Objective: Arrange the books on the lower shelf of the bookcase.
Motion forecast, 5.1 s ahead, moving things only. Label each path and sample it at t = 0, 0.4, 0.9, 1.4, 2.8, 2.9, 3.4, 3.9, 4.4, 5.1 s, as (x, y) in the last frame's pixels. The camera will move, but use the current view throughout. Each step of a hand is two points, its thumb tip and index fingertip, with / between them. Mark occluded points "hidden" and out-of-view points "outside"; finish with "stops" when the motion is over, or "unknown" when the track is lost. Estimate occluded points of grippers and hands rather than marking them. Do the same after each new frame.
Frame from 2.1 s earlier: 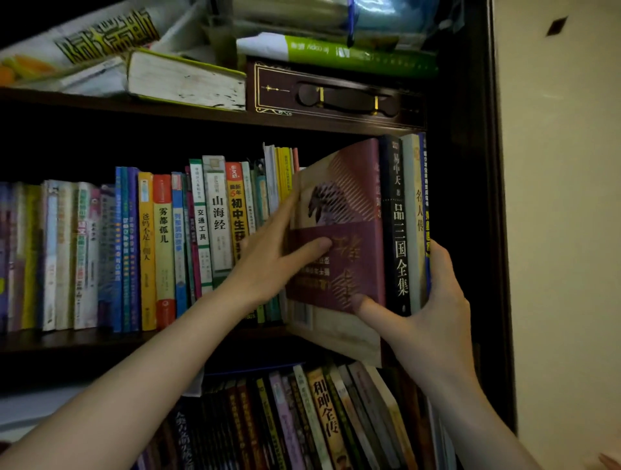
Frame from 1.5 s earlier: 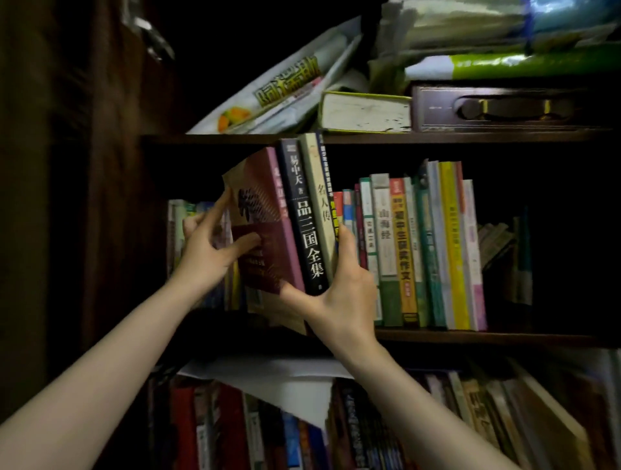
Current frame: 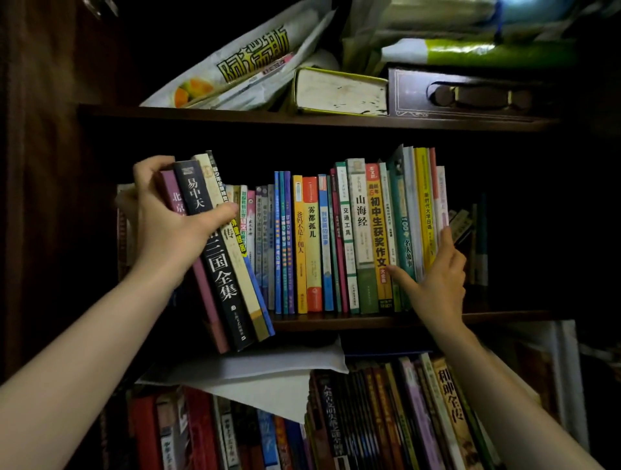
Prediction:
bunch of four books with maroon, black, cream and blue spines: (217, 252) (234, 255) (259, 256) (289, 253) (259, 251) (258, 250) (256, 251) (286, 251) (281, 252) (281, 252)
bunch of thin teal, white and yellow books: (422, 228) (423, 229) (426, 229) (439, 230) (549, 233) (551, 232) (561, 231) (556, 232) stops
bunch of books with white-green and orange spines: (366, 237) (366, 237) (366, 237) (366, 237) (366, 237) (366, 237) (366, 237) (366, 237) (377, 234) (431, 233)
left hand: (234, 206)/(177, 159) (259, 206)/(185, 153) (290, 217)/(249, 166) (317, 207)/(277, 165) (282, 206)/(238, 192) (281, 209)/(244, 198) (276, 210)/(237, 197) (313, 209)/(272, 167) (307, 209)/(270, 166) (305, 207)/(268, 164)
right hand: (386, 265)/(447, 225) (395, 264)/(454, 226) (404, 263)/(440, 230) (416, 264)/(462, 218) (503, 265)/(593, 225) (499, 279)/(585, 231) (485, 269)/(544, 230) (354, 261)/(407, 211) (342, 263)/(401, 212) (400, 258)/(441, 210)

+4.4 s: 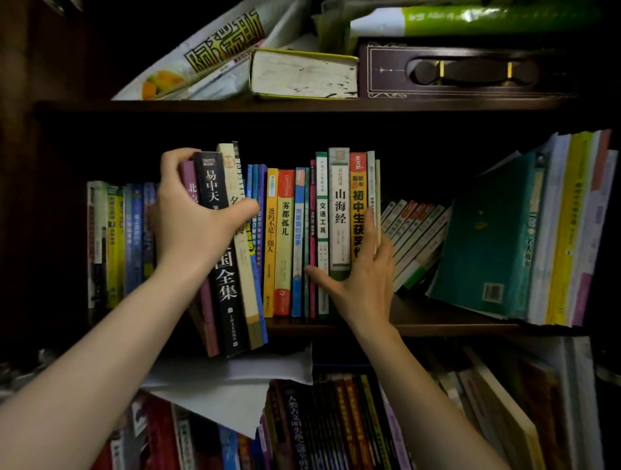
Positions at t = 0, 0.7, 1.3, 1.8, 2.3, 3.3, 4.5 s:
bunch of four books with maroon, black, cream and blue spines: (222, 252) (222, 252) (225, 251) (221, 250) (217, 249) (206, 254) (207, 253)
bunch of books with white-green and orange spines: (346, 233) (408, 231) (485, 234) (487, 235) (486, 237) stops
bunch of yellow, cream-red, blue and magenta books: (285, 242) (285, 242) (285, 242) (285, 242) (285, 242) (344, 258) (408, 250)
right hand: (305, 264)/(372, 207) (374, 259)/(417, 205) (443, 250)/(507, 203) (417, 283)/(439, 239) (411, 294)/(441, 248) (305, 255)/(345, 213) (360, 254)/(384, 205)

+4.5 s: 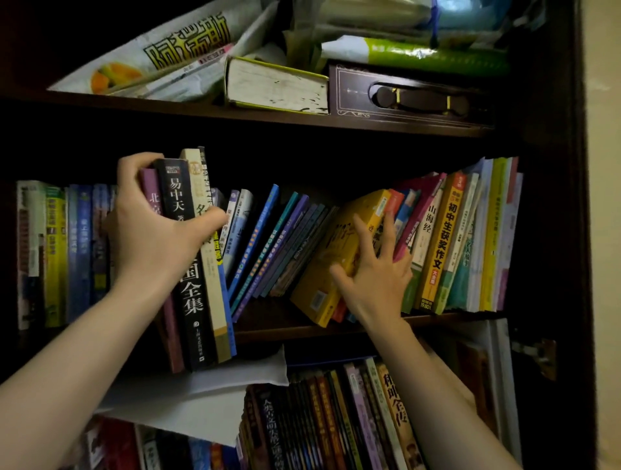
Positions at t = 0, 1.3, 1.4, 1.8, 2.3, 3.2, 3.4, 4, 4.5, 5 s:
bunch of four books with maroon, black, cream and blue spines: (190, 262) (179, 261) (177, 263) (176, 262) (160, 267) (130, 271) (98, 273) (53, 291) (63, 293) (78, 288)
bunch of yellow, cream-red, blue and magenta books: (374, 254) (365, 253) stops
bunch of three thin blue and purple books: (262, 254) (262, 254) (262, 254) (262, 254) (264, 253) (222, 248) (219, 248) (223, 249) (213, 250) (242, 253)
left hand: (219, 212)/(170, 164) (215, 210)/(160, 157) (214, 211)/(158, 157) (207, 210)/(153, 163) (188, 212)/(132, 163) (158, 211)/(101, 166) (136, 212)/(72, 162) (86, 221)/(10, 162) (95, 213)/(14, 164) (95, 211)/(18, 166)
right hand: (332, 258)/(353, 213) (320, 284)/(335, 242) (321, 285)/(333, 243) (274, 269)/(305, 215) (244, 260)/(259, 217) (207, 254)/(226, 197) (207, 262)/(239, 201) (218, 279)/(246, 213) (247, 233)/(233, 225) (253, 246)/(267, 217)

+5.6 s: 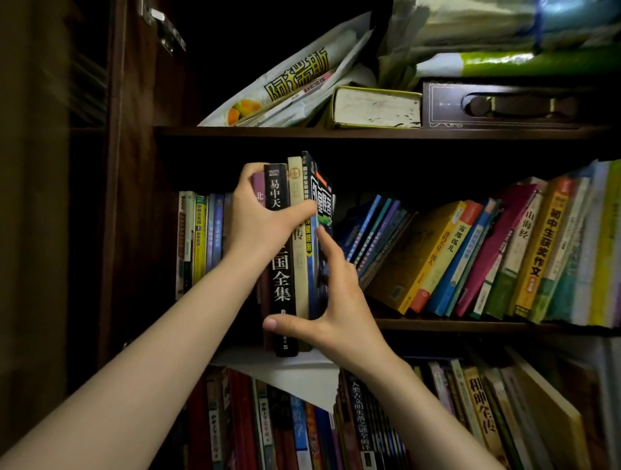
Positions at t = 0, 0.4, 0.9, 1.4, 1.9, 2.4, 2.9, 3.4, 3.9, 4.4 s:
bunch of four books with maroon, black, cream and blue spines: (285, 257) (298, 258) (330, 253) (357, 257) (372, 260) (499, 253) (497, 259) (431, 241) (361, 245) (355, 250)
bunch of three thin blue and purple books: (369, 240) (369, 240) (369, 240) (369, 240) (369, 240) (369, 240) (375, 260) (336, 246) (328, 239) (327, 247)
left hand: (315, 205)/(282, 171) (333, 205)/(303, 180) (358, 199)/(327, 165) (393, 208)/(378, 160) (402, 195)/(391, 156) (421, 190)/(409, 162) (385, 222)/(392, 201) (338, 210)/(338, 180) (358, 201)/(338, 177) (366, 222)/(358, 177)
right hand: (260, 322)/(317, 221) (267, 316)/(331, 223) (299, 285)/(353, 226) (327, 293)/(379, 238) (339, 288)/(400, 240) (458, 275)/(530, 229) (461, 277)/(525, 227) (396, 257)/(447, 224) (334, 267)/(380, 228) (332, 283)/(373, 234)

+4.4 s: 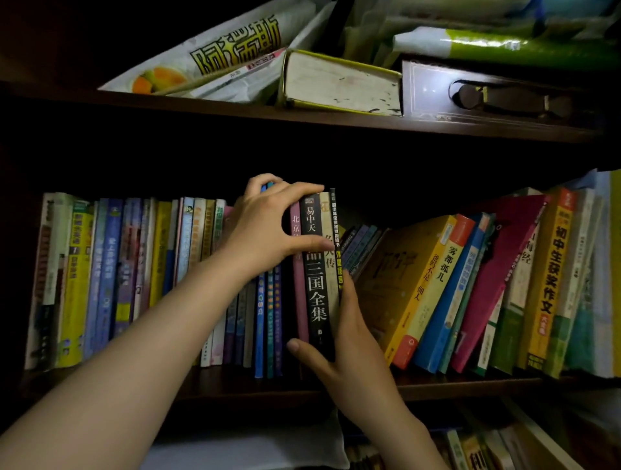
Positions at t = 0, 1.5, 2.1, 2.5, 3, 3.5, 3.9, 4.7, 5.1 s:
bunch of books with white-green and orange spines: (536, 281) (536, 281) (536, 281) (536, 281) (536, 281) (536, 281) (540, 279) (454, 269) (444, 271)
bunch of yellow, cream-red, blue and magenta books: (437, 291) (431, 294) (358, 282) (359, 281) (363, 279) (364, 282) (364, 281) (367, 277) (367, 277)
bunch of three thin blue and purple books: (269, 291) (272, 288) (267, 286) (267, 289) (274, 273) stops
left hand: (332, 241)/(321, 177) (334, 239)/(317, 188) (336, 236)/(312, 185) (342, 223)/(320, 168) (387, 227)/(393, 163) (392, 220)/(394, 167) (401, 218)/(392, 170) (429, 213)/(390, 173) (427, 224)/(394, 169)
right hand: (282, 336)/(342, 258) (403, 263)/(449, 201) (318, 260)/(337, 173) (339, 282)/(370, 213) (359, 317)/(362, 261) (396, 338)/(414, 256) (485, 285)/(588, 247) (434, 310)/(465, 236) (429, 335)/(465, 252)

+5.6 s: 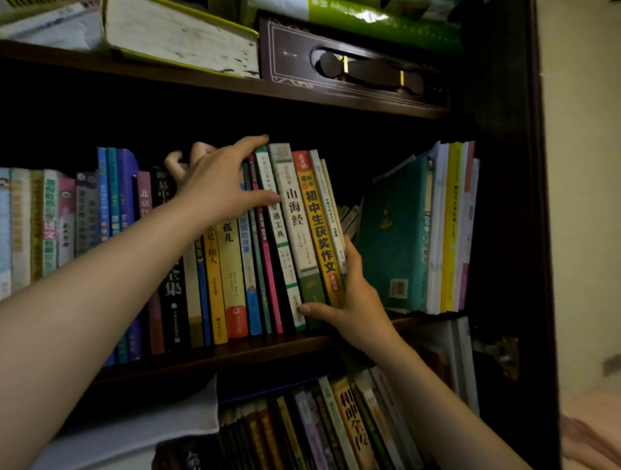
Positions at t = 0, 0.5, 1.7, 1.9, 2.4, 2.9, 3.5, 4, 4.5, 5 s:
bunch of thin teal, white and yellow books: (437, 230) (440, 222) (379, 223) (375, 224) (371, 227) (370, 229) (361, 226) stops
left hand: (281, 189)/(267, 130) (349, 210)/(324, 136) (367, 218)/(339, 139) (379, 216)/(335, 127) (372, 223)/(335, 132) (360, 225)/(345, 150) (326, 213)/(306, 170) (152, 218)/(108, 165) (148, 233)/(110, 183) (150, 239)/(108, 188)
right hand: (298, 305)/(339, 228) (385, 276)/(433, 231) (369, 302)/(396, 223) (370, 291)/(401, 222) (374, 269)/(409, 223) (374, 271)/(407, 228) (355, 262)/(387, 225) (230, 287)/(253, 229) (172, 281)/(201, 220) (161, 298)/(192, 235)

